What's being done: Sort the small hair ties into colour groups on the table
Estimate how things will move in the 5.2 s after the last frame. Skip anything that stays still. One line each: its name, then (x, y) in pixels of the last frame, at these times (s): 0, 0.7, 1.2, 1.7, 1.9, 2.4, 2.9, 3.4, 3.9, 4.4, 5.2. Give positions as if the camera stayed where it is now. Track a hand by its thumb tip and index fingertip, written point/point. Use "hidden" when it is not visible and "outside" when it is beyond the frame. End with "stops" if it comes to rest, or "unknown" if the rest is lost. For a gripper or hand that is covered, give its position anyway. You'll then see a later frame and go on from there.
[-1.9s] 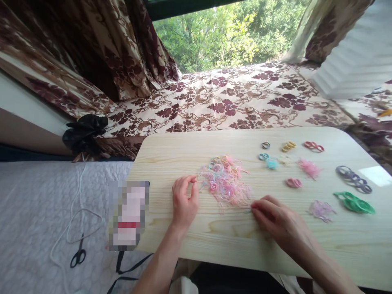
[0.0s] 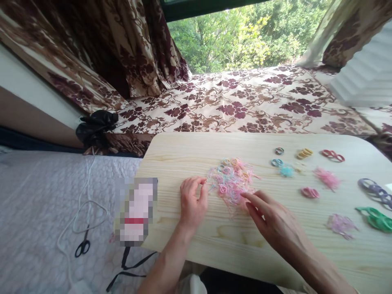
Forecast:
small teal hair tie: hidden hidden hidden hidden hidden hidden hidden hidden hidden (255, 199) (291, 170)
right hand: (250, 202)/(241, 198) (244, 195)/(242, 196) (244, 195)/(242, 199) (244, 195)/(240, 195) (235, 192)/(234, 192) (246, 194)/(244, 197) (264, 200)/(264, 209) (260, 200)/(258, 200) (259, 200)/(257, 205) (256, 199)/(256, 203) (297, 174)/(291, 174)

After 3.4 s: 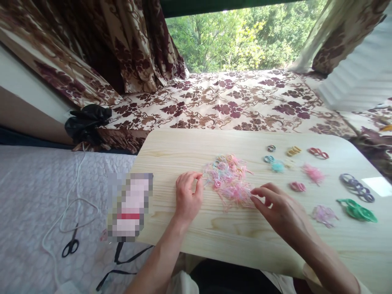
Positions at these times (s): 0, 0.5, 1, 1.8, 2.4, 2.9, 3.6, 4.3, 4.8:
pile of mixed pastel hair ties: (229, 180) (229, 180) (229, 180) (229, 180) (229, 180) (238, 182) (235, 199) (244, 210) (235, 214)
small teal hair tie: hidden hidden (248, 193) (281, 166) (281, 167) hidden hidden hidden hidden
left hand: (199, 178)/(203, 177) (199, 178)/(203, 177) (199, 178)/(203, 177) (199, 178)/(203, 177) (202, 178)/(205, 173) (230, 160)/(232, 152) (221, 177)/(218, 164) (225, 181)/(222, 168) (195, 179)/(203, 175)
right hand: (252, 193)/(250, 194) (251, 193)/(249, 198) (249, 193)/(249, 197) (287, 169)/(281, 169) (285, 168)/(281, 170) (247, 161)/(236, 152) (256, 204)/(248, 188) (271, 207)/(259, 192) (281, 207)/(268, 194)

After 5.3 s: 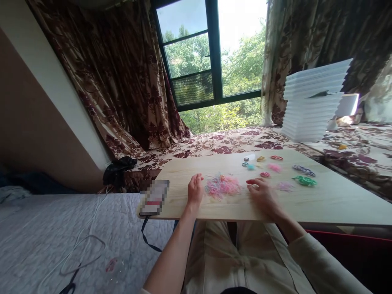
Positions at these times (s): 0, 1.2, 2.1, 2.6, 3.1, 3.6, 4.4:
small lilac hair tie: hidden hidden (245, 186) (289, 186) (290, 183) hidden hidden
right hand: (250, 184)/(246, 183) (247, 185)/(244, 187) (245, 185)/(244, 189) (292, 185)/(289, 187) (297, 186)/(286, 180) (293, 183)/(284, 175) (231, 173)/(233, 171)

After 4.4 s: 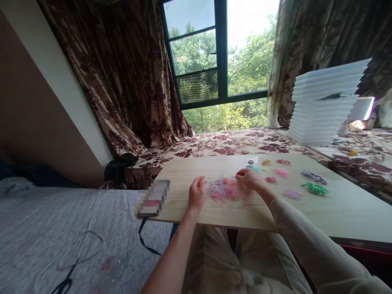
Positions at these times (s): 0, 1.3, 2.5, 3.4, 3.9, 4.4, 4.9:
small lilac hair tie: (236, 177) (304, 195) hidden hidden hidden hidden hidden
small lilac hair tie: hidden hidden hidden hidden (240, 197) (244, 196) (255, 204)
right hand: (234, 176)/(236, 173) (304, 194)/(305, 198) (247, 193)/(243, 193) (246, 194)/(244, 198) (243, 195)/(242, 198) (247, 194)/(245, 198) (260, 206)/(254, 204)

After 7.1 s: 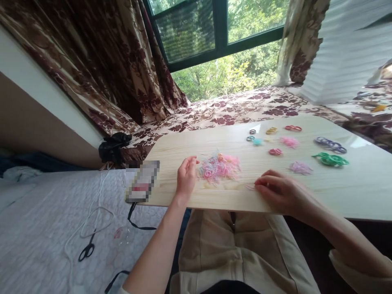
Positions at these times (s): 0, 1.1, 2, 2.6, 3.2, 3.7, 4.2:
small lilac hair tie: (253, 186) (252, 197) (252, 197) (252, 197) (250, 193) (253, 193) (308, 178)
left hand: (194, 158)/(197, 158) (214, 192)/(205, 168) (190, 221)/(200, 192) (196, 180)/(196, 170) (191, 175)/(195, 170) stops
right hand: (258, 184)/(255, 188) (279, 204)/(255, 181) (287, 217)/(262, 197) (276, 219)/(258, 206) (257, 198)/(256, 201) (262, 197)/(260, 204) (323, 181)/(315, 183)

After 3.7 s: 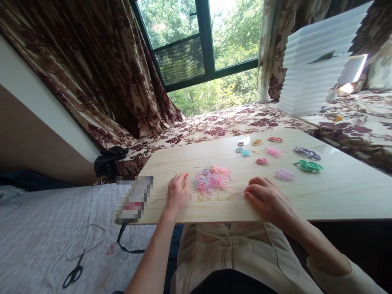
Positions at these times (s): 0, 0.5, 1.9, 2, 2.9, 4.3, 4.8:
small lilac hair tie: (244, 194) (287, 176) hidden hidden hidden hidden hidden
small pink hair tie: hidden hidden hidden hidden (230, 170) (238, 175) (238, 178)
right hand: (246, 190)/(246, 197) (290, 173)/(287, 176) (272, 161)/(265, 161) (258, 165)/(251, 165) (235, 169)/(230, 170) (242, 173)/(241, 178) (242, 176)/(242, 181)

